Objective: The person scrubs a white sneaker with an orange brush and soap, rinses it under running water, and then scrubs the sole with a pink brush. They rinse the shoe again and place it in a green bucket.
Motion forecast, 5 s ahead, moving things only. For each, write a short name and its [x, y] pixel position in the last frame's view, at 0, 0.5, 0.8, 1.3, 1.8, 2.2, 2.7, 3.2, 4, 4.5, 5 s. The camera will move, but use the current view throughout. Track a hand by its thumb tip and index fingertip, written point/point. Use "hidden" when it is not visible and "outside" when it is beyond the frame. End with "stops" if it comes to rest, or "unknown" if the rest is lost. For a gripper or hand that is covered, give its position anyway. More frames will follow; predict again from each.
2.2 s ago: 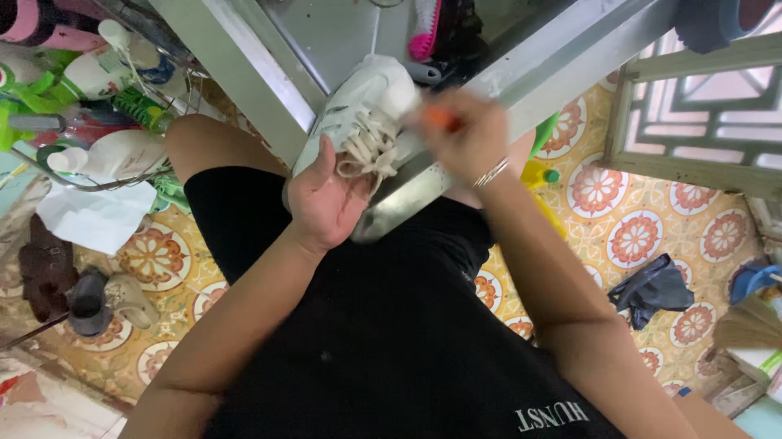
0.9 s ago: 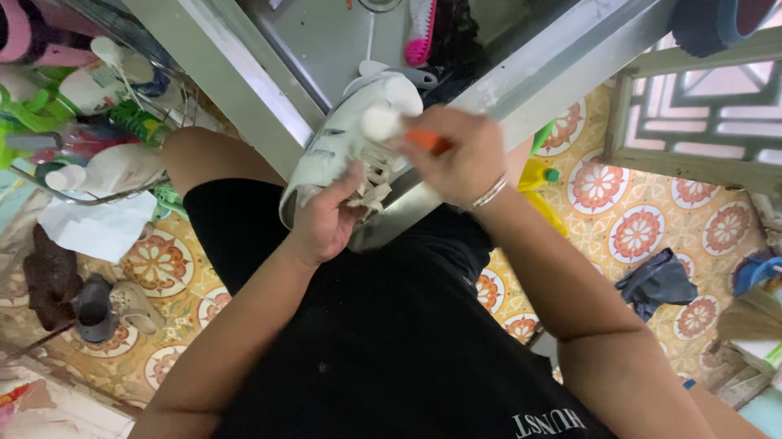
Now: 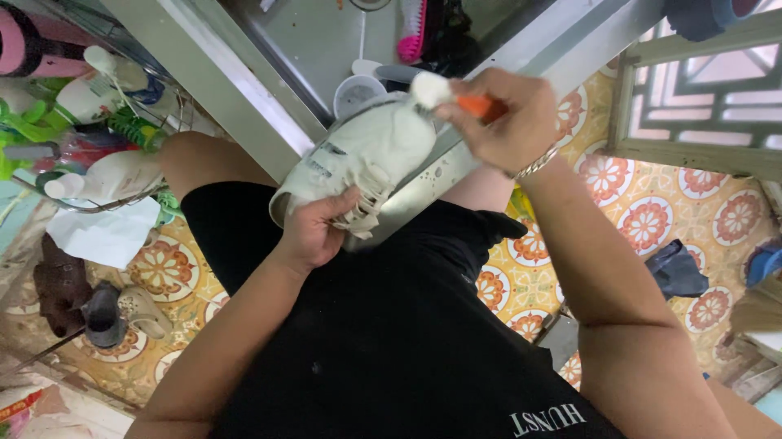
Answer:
white sneaker with black stripes: [357, 161] [356, 165] [359, 156] [379, 123] [365, 134] [382, 118] [384, 129] [371, 120] [291, 207] [272, 247] [273, 250]
orange-handled white scrub brush: [457, 101] [461, 126] [491, 95] [475, 53] [468, 53] [447, 44] [415, 94] [432, 56] [329, 161] [328, 193] [341, 184]
left hand: [350, 190]/[357, 163] [346, 192]/[357, 167] [337, 194]/[348, 165] [294, 183]/[269, 177] [406, 139]/[377, 41] [420, 120]/[391, 25] [416, 112]/[385, 28] [404, 115]/[366, 30] [314, 228]/[281, 148] [298, 273]/[265, 197] [304, 267]/[230, 203]
right hand: [445, 109]/[467, 104] [443, 134]/[466, 123] [484, 103]/[484, 90] [408, 122]/[418, 60] [483, 66]/[478, 48] outside/[497, 38] [421, 50]/[465, 77] [443, 11]/[471, 46] [329, 122]/[357, 132] [325, 165]/[351, 172] [336, 157]/[367, 169]

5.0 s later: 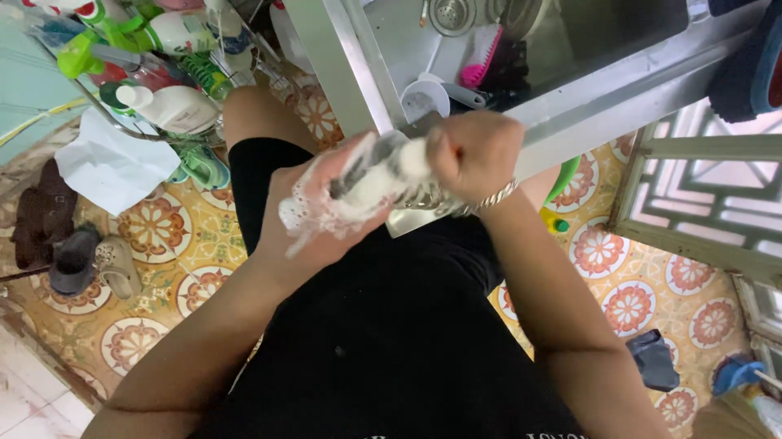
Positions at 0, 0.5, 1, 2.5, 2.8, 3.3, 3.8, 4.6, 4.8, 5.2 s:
white sneaker with black stripes: [381, 180] [389, 166] [403, 158] [424, 154] [422, 155] [410, 147] [419, 158] [415, 156] [416, 140] [416, 113]
orange-handled white scrub brush: [425, 156] [412, 180] [444, 133] [484, 124] [480, 125] [443, 157] [460, 124] [454, 139] [433, 164] [511, 93]
left hand: [398, 204]/[364, 130] [420, 206]/[388, 125] [411, 188]/[396, 132] [396, 201]/[399, 144] [397, 195]/[394, 138] [394, 185]/[382, 129] [399, 198]/[394, 145] [397, 190]/[388, 138] [405, 177]/[383, 124] [407, 160]/[387, 124]
right hand: [431, 132]/[449, 150] [411, 153]/[435, 167] [448, 108]/[468, 132] [492, 105]/[507, 127] [487, 107]/[503, 126] [454, 140]/[462, 149] [473, 113]/[479, 120] [466, 125]/[475, 135] [454, 136]/[470, 152] [484, 111]/[489, 96]

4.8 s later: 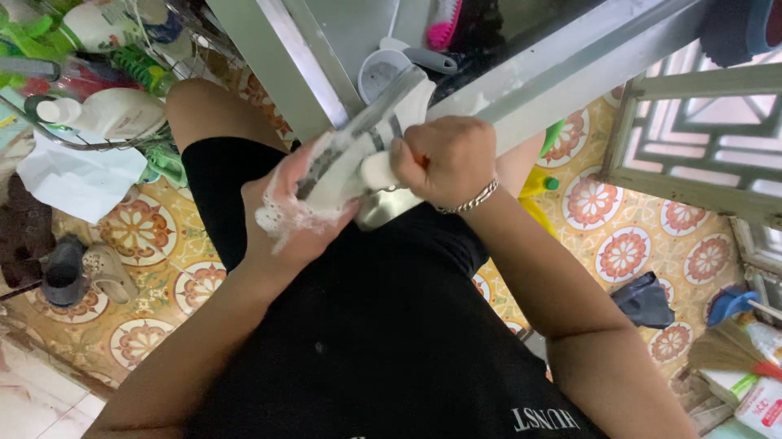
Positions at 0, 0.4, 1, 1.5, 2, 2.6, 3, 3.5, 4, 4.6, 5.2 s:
white sneaker with black stripes: [363, 149] [360, 118] [347, 162] [336, 144] [339, 135] [354, 148] [353, 146] [356, 154] [351, 164] [359, 166] [368, 146]
orange-handled white scrub brush: [391, 167] [469, 78] [401, 143] hidden hidden [409, 80] [422, 73] [415, 73] [411, 85] [423, 145] [437, 154]
left hand: [357, 192]/[324, 136] [354, 176]/[331, 132] [375, 199]/[355, 107] [332, 153]/[302, 122] [320, 153]/[333, 146] [336, 183]/[343, 168] [330, 182]/[319, 175] [349, 184]/[365, 155] [353, 163]/[364, 148] [322, 140]/[379, 126] [331, 116]/[373, 117]
right hand: [410, 135]/[430, 149] [441, 101]/[447, 82] [369, 176]/[365, 143] [397, 106]/[405, 99] [400, 108]/[398, 97] [406, 101]/[402, 74] [406, 102]/[412, 62] [397, 103]/[407, 63] [405, 108]/[407, 79] [413, 156]/[421, 138] [430, 163]/[442, 148]

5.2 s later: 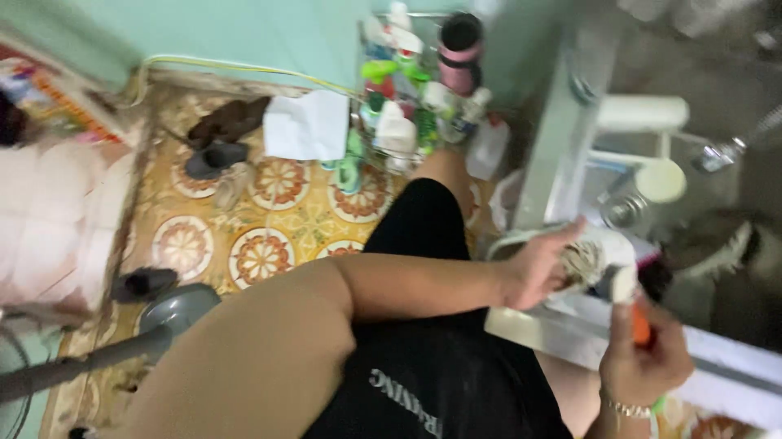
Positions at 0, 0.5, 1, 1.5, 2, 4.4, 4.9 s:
white sneaker with black stripes: [580, 259] [587, 251] [617, 257] [610, 252] [611, 251] [724, 216] [716, 228]
orange-handled white scrub brush: [632, 307] [633, 282] [597, 282] [658, 283] [621, 278] [700, 248] [711, 260]
left hand: [579, 222]/[601, 247] [574, 201]/[621, 250] [580, 194]/[636, 247] [572, 193]/[625, 244] [565, 188]/[628, 248] unknown
right hand: [621, 309]/[638, 307] [619, 289]/[636, 284] [596, 286]/[613, 286] [644, 282]/[658, 281] [601, 285]/[620, 275] [748, 212]/[734, 222] [769, 226]/[760, 231]

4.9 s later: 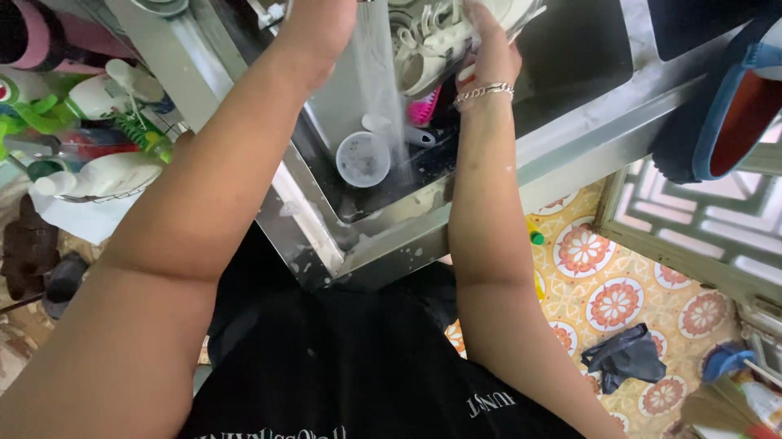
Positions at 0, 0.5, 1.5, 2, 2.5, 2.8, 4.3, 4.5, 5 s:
white sneaker with black stripes: [446, 39] [387, 85] [373, 103] [378, 99] [419, 54] [453, 28] [462, 43] [445, 53] [348, 87]
orange-handled white scrub brush: [466, 73] [412, 114] [412, 122] [414, 121] [443, 95] [473, 78] hidden hidden hidden
left hand: outside/[337, 18] outside outside unknown
right hand: [476, 6]/[480, 10] [391, 65]/[396, 64] [382, 77]/[383, 87] [381, 89]/[387, 83] [434, 48]/[435, 48] [479, 22]/[474, 26] [526, 14]/[486, 11] [506, 17]/[469, 13] [416, 115]/[422, 107]

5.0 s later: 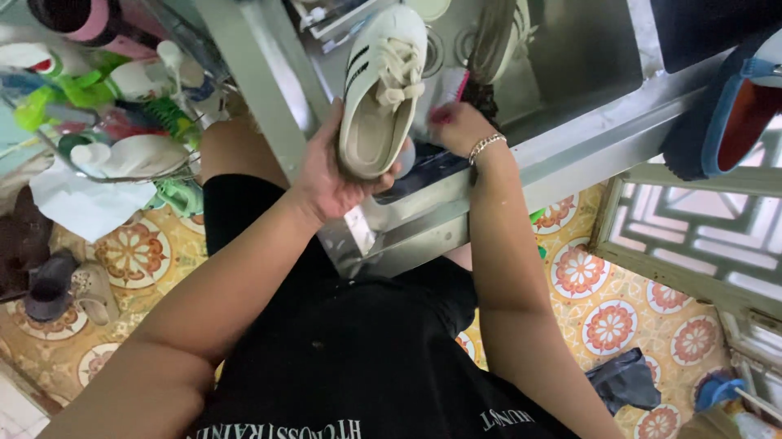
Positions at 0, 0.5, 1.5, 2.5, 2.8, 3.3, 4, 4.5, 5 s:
white sneaker with black stripes: [382, 88] [366, 73] [417, 67] [410, 59] [390, 51] [400, 51] stops
orange-handled white scrub brush: hidden hidden [417, 112] [416, 96] [393, 117] [405, 89] [399, 112] [408, 108] [403, 105]
left hand: [337, 99]/[396, 115] [325, 81]/[371, 76] [367, 49]/[412, 50] [355, 41]/[396, 33] [338, 31]/[381, 19] [341, 32]/[383, 21] [349, 26]/[381, 10] [352, 27]/[378, 9] [346, 25]/[374, 7]
right hand: [433, 125]/[438, 118] [421, 154]/[418, 145] [408, 116]/[423, 110] [398, 91]/[411, 87] [382, 107]/[394, 94] [391, 100]/[404, 89] [389, 118]/[403, 108] [399, 108]/[412, 97] [396, 115]/[408, 105]

